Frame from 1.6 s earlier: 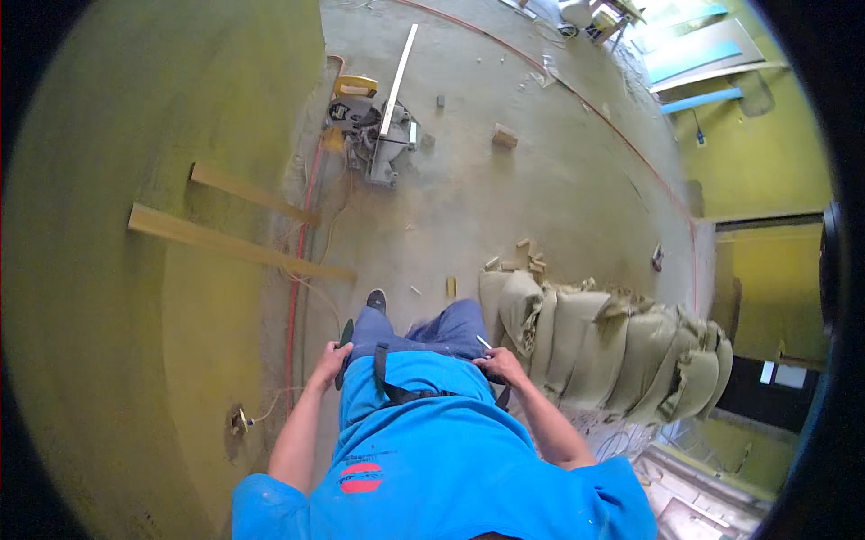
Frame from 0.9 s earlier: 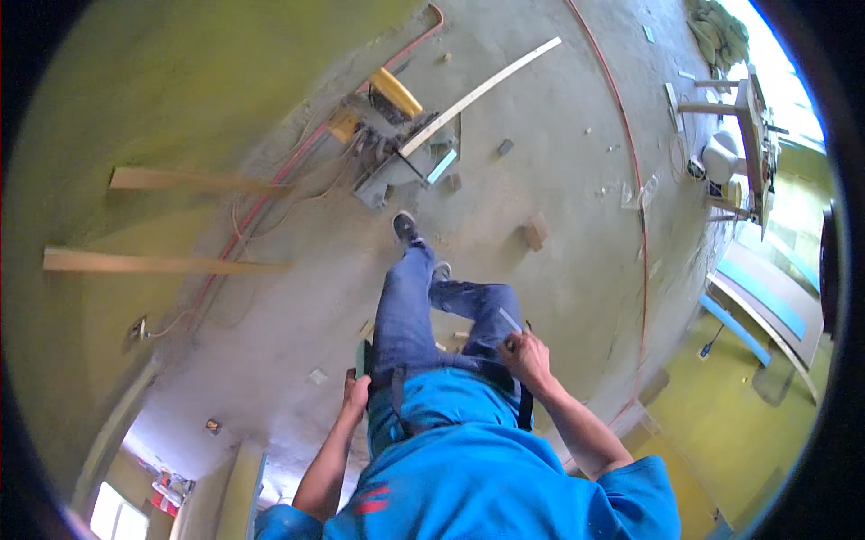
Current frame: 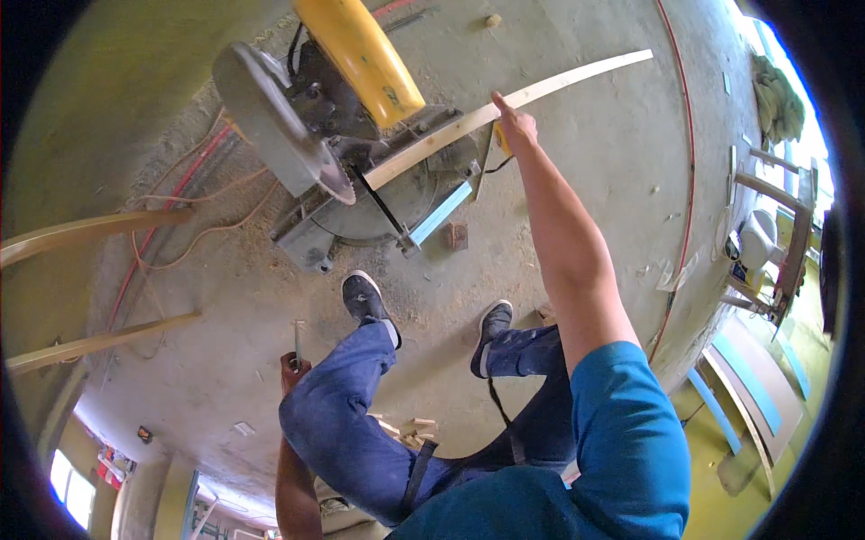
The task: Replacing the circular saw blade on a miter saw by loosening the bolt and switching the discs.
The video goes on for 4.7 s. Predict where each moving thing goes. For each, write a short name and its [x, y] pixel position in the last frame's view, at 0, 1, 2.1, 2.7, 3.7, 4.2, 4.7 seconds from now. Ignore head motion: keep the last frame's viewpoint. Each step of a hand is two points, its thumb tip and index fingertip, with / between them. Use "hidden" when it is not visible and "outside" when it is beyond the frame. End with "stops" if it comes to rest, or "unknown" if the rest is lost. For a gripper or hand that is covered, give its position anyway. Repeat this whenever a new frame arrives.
green abrasive cutting disc: [297, 346] [312, 317] stops
metal socket wrench: hidden [512, 180] [324, 321] [299, 140] [311, 111] [319, 86] [316, 157]
long pale wooden strip: [500, 108] [566, 148] stops
yellow tape measure: [501, 138] [497, 205] stops
left hand: [303, 354]/[294, 350] [339, 319]/[313, 313] [326, 332]/[320, 322] [280, 127]/[291, 128] [295, 118]/[305, 121] [310, 100]/[318, 97] [313, 149]/[320, 151]
right hand: [495, 99]/[511, 119] [501, 187]/[517, 183] [332, 319]/[343, 304] outside outside outside outside

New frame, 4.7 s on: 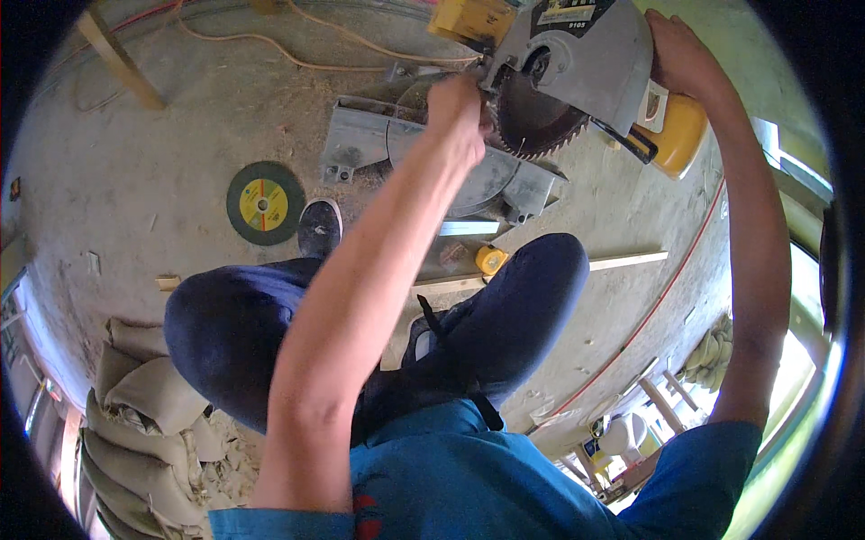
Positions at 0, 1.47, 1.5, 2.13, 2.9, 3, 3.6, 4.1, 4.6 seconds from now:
metal socket wrench: [482, 89] hidden hidden [515, 167] [488, 73] [520, 58] [525, 59] [534, 61] [473, 85]
left hand: [486, 81]/[494, 90] [486, 110]/[506, 125] [497, 116]/[515, 131] [494, 121]/[511, 140] [484, 74]/[480, 95] [511, 49]/[510, 70] [518, 49]/[521, 68] [518, 63]/[518, 75] [508, 44]/[495, 61]
right hand: [657, 63]/[641, 23] [639, 49]/[638, 38] [644, 55]/[640, 43] [631, 53]/[630, 41] [667, 67]/[654, 18] [672, 73]/[650, 17] [680, 68]/[657, 14] [665, 66]/[646, 16] [637, 49]/[638, 32]

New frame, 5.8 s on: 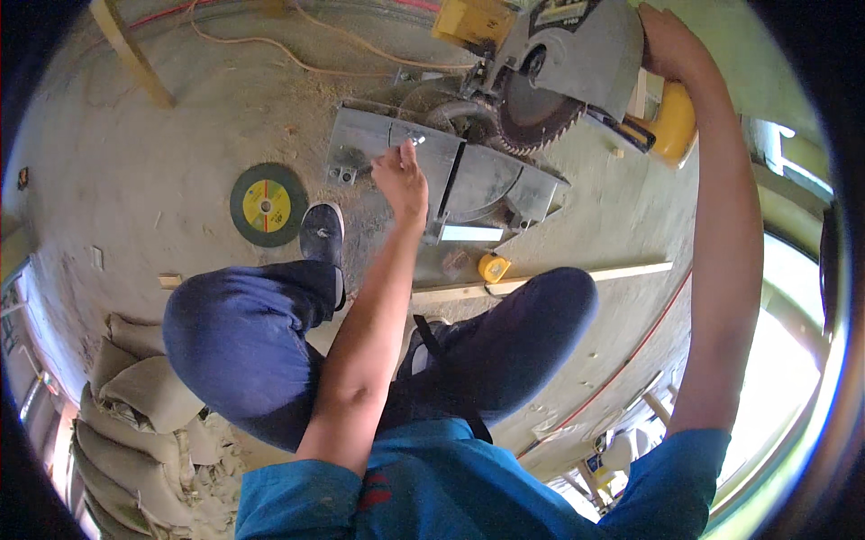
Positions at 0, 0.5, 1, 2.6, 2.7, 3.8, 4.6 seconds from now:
metal socket wrench: [411, 140] [409, 167] hidden hidden hidden hidden hidden
left hand: [408, 144]/[404, 155] [536, 67]/[526, 70] [533, 60]/[529, 60] [502, 46]/[510, 48] [503, 48]/[508, 51] [501, 60]/[506, 59] [505, 49]/[513, 51]
right hand: [639, 49]/[639, 37] [705, 98]/[719, 86] [505, 161]/[536, 141] [648, 114]/[652, 117] stops

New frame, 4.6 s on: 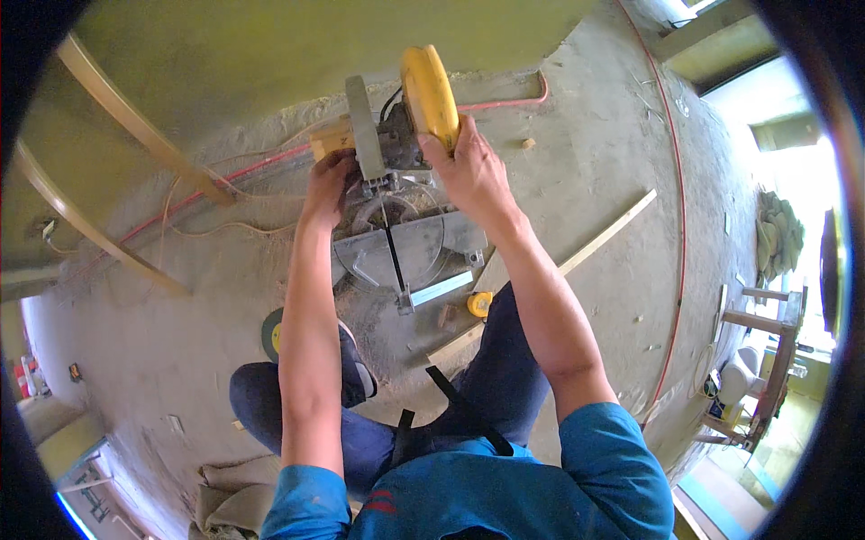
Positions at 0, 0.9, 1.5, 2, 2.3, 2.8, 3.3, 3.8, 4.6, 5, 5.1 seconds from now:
toothed circular saw blade: [383, 207] [379, 196] [380, 192] stops
right hand: [424, 140]/[453, 128] [365, 221]/[382, 192] [381, 209]/[380, 181] [381, 210]/[380, 182] [379, 208]/[383, 197] [380, 206]/[384, 197] [380, 207]/[386, 197] [381, 209]/[383, 175] stops

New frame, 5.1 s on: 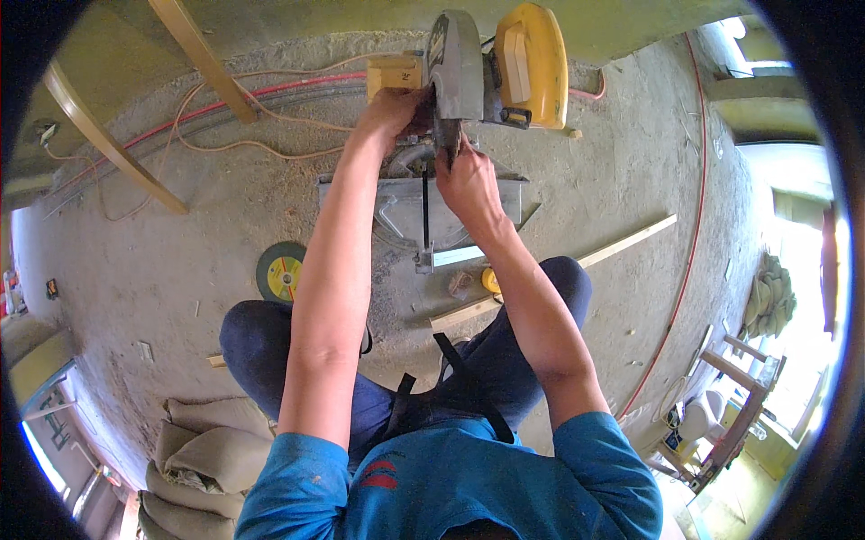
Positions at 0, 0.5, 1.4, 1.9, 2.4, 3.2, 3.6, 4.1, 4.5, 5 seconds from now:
green abrasive cutting disc: [281, 274] [281, 274] [281, 274] [281, 274] [281, 274] [285, 275] [286, 276] [259, 280] [242, 222] [354, 226]
toothed circular saw blade: [449, 138] [449, 138] [442, 138] [447, 193] [537, 186] [517, 159] stops
dark round flange washer: hidden hidden hidden [430, 201] [485, 208] [290, 99] [172, 215] [156, 230] [157, 201] [198, 145]
left hand: [426, 90]/[431, 94] [427, 96]/[433, 95] [430, 94]/[435, 95] [438, 209]/[442, 188] [490, 206]/[487, 201] [279, 85]/[280, 91] [164, 203]/[165, 212] [146, 219]/[149, 226] [146, 188]/[148, 194] [190, 130]/[188, 138]
right hand: [441, 159]/[453, 126] [442, 157]/[453, 125] [435, 158]/[445, 124] [446, 252]/[452, 228] [553, 199]/[548, 198] [417, 225]/[428, 242] [307, 271]/[305, 239] [278, 261]/[292, 262] [331, 226]/[327, 216] [412, 242]/[411, 213]

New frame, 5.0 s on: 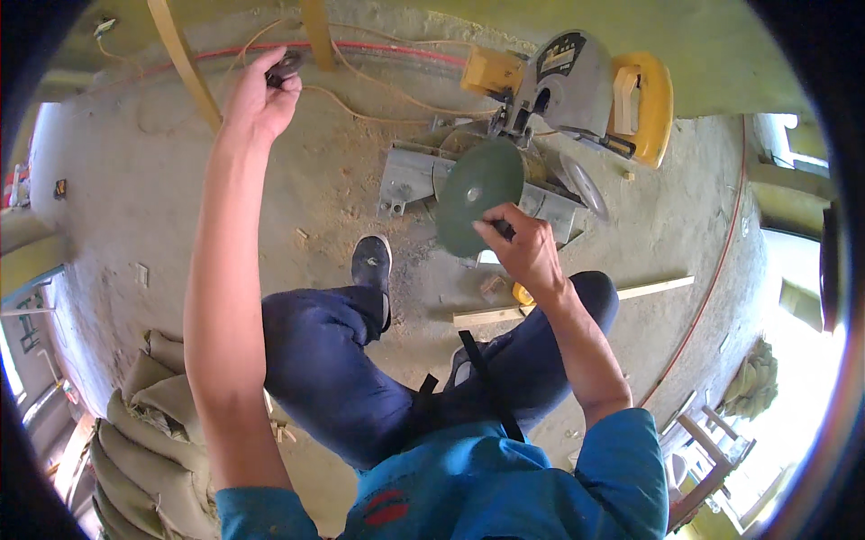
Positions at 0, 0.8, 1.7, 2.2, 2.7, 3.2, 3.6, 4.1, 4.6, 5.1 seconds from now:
green abrasive cutting disc: [477, 196] [515, 174] [518, 125] [519, 117] [509, 117] [503, 113] [507, 109] [520, 120] [525, 123] [517, 124]
dark round flange washer: [284, 67] [440, 57] hidden hidden hidden hidden [522, 107] [549, 110] [552, 109] [556, 107]
left hand: [281, 49]/[275, 58] [436, 41]/[442, 46] [494, 203]/[486, 198] [476, 213]/[474, 203] [459, 205]/[463, 200] [464, 200]/[470, 193] [521, 112]/[514, 112] [546, 112]/[540, 110] [546, 116]/[547, 112] [551, 121]/[551, 108]
right hand: [483, 233]/[489, 205] [540, 245]/[557, 232] [538, 184]/[570, 169] [540, 146]/[567, 137] [548, 152]/[578, 145] [557, 156]/[588, 145] [550, 156]/[581, 150] [547, 152]/[582, 151] [548, 152]/[581, 147] [558, 155]/[582, 149]

